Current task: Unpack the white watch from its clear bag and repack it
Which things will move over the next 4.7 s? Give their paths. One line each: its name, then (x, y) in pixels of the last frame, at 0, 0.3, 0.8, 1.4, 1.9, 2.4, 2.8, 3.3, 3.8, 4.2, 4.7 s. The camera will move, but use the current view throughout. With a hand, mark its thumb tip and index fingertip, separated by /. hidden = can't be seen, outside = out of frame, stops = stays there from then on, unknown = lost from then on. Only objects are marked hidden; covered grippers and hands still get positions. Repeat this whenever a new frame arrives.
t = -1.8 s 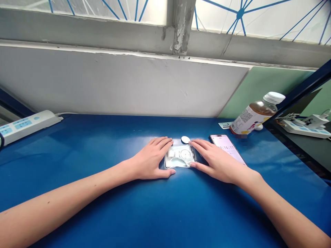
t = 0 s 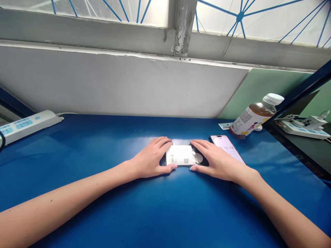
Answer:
left hand: (175, 167)/(176, 146) (176, 166)/(171, 143) (177, 167)/(172, 143) (177, 168)/(172, 145) (175, 171)/(176, 147) (175, 169)/(177, 149) (175, 168)/(176, 149) (174, 166)/(177, 148) (174, 165)/(177, 148) (172, 165)/(177, 148) (170, 160)/(173, 146)
right hand: (192, 169)/(188, 144) (192, 169)/(189, 146) (192, 168)/(190, 145) (192, 166)/(190, 144) (191, 158)/(186, 149) (198, 156)/(184, 148) (200, 158)/(182, 146) (199, 157)/(183, 144) (195, 156)/(182, 148) (196, 155)/(183, 148) (194, 157)/(189, 158)

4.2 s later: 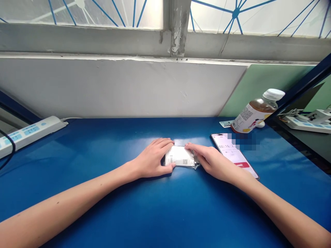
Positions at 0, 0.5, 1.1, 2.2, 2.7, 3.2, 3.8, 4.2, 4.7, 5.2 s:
white wristwatch: hidden hidden hidden hidden hidden (188, 153) (190, 155) (193, 154) (197, 148) (198, 137)
left hand: (174, 165)/(178, 148) (172, 161)/(174, 146) (178, 164)/(176, 149) (179, 170)/(178, 149) (179, 170)/(177, 149) (178, 165)/(175, 146) (178, 168)/(177, 149) (178, 167)/(175, 148) (177, 166)/(174, 147) (176, 158)/(175, 140)
right hand: (197, 154)/(184, 148) (195, 156)/(190, 158) (191, 162)/(188, 162) (188, 161)/(184, 157) (190, 160)/(184, 156) (194, 156)/(191, 154) (191, 162)/(187, 157) (192, 161)/(188, 153) (198, 153)/(193, 148) (205, 142)/(199, 133)

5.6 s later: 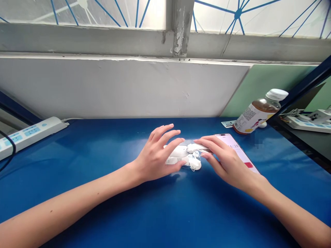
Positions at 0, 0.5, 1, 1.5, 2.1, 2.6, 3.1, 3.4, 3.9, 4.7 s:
white wristwatch: (194, 147) (199, 125) (180, 125) (182, 123) (180, 124) (183, 124) (183, 123) (192, 118) (180, 119) (177, 131)
left hand: (183, 159)/(184, 142) (187, 150)/(192, 165) (188, 143)/(199, 165) (188, 145)/(198, 162) (189, 145)/(196, 161) (188, 143)/(193, 155) (195, 152)/(198, 162) (199, 170)/(208, 175) (189, 147)/(191, 139) (189, 145)/(197, 157)
right hand: (203, 153)/(195, 143) (180, 136)/(189, 139) (177, 119)/(164, 125) (181, 114)/(165, 122) (182, 116)/(170, 122) (172, 124)/(163, 128) (173, 123)/(163, 122) (191, 106)/(184, 110) (177, 115)/(174, 116) (171, 123)/(165, 129)

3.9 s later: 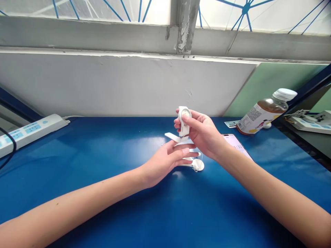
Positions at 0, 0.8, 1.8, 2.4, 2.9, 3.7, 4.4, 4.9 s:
white wristwatch: (185, 118) (181, 130) (187, 133) (182, 128) (194, 154) (198, 147) (194, 153) (193, 153)
left hand: (193, 147)/(195, 139) (194, 145)/(201, 157) (194, 146)/(200, 156) (182, 138)/(184, 140) (187, 159)/(193, 149) (186, 167)/(186, 146) stops
right hand: (181, 114)/(178, 115) (175, 122)/(169, 128) (188, 108)/(168, 121) (187, 119)/(176, 123) (201, 170)/(191, 155) (210, 155)/(202, 148) (201, 163)/(192, 157) (204, 160)/(196, 157)

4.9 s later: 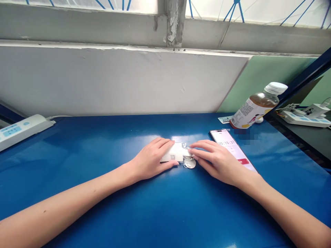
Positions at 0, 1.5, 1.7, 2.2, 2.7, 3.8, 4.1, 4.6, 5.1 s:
right hand: (196, 158)/(188, 155) (186, 175)/(180, 159) (190, 168)/(182, 158) (185, 173)/(180, 159) (186, 172)/(181, 159) (193, 158)/(190, 155) (189, 168)/(182, 152) (188, 168)/(179, 151) (185, 165)/(177, 152)

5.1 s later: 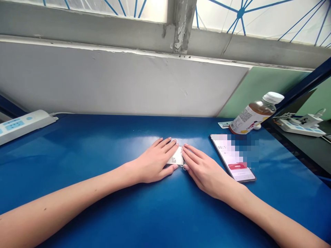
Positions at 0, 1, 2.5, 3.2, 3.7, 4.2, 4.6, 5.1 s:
clear plastic bag with white card and round tag: (176, 156) (175, 155) (176, 156) (176, 156) (178, 158) (179, 156) (181, 155) (186, 144)
left hand: (177, 167)/(180, 147) (176, 166)/(180, 146) (177, 166)/(180, 146) (178, 165)/(179, 147) (178, 165)/(182, 151) (176, 163)/(183, 151) (173, 165)/(184, 150) (179, 173)/(178, 136)
right hand: (186, 167)/(178, 153) (183, 160)/(179, 154) (181, 167)/(178, 152) (183, 163)/(177, 152) (192, 161)/(179, 154) (188, 160)/(178, 147) (195, 153)/(187, 151) (202, 140)/(197, 137)

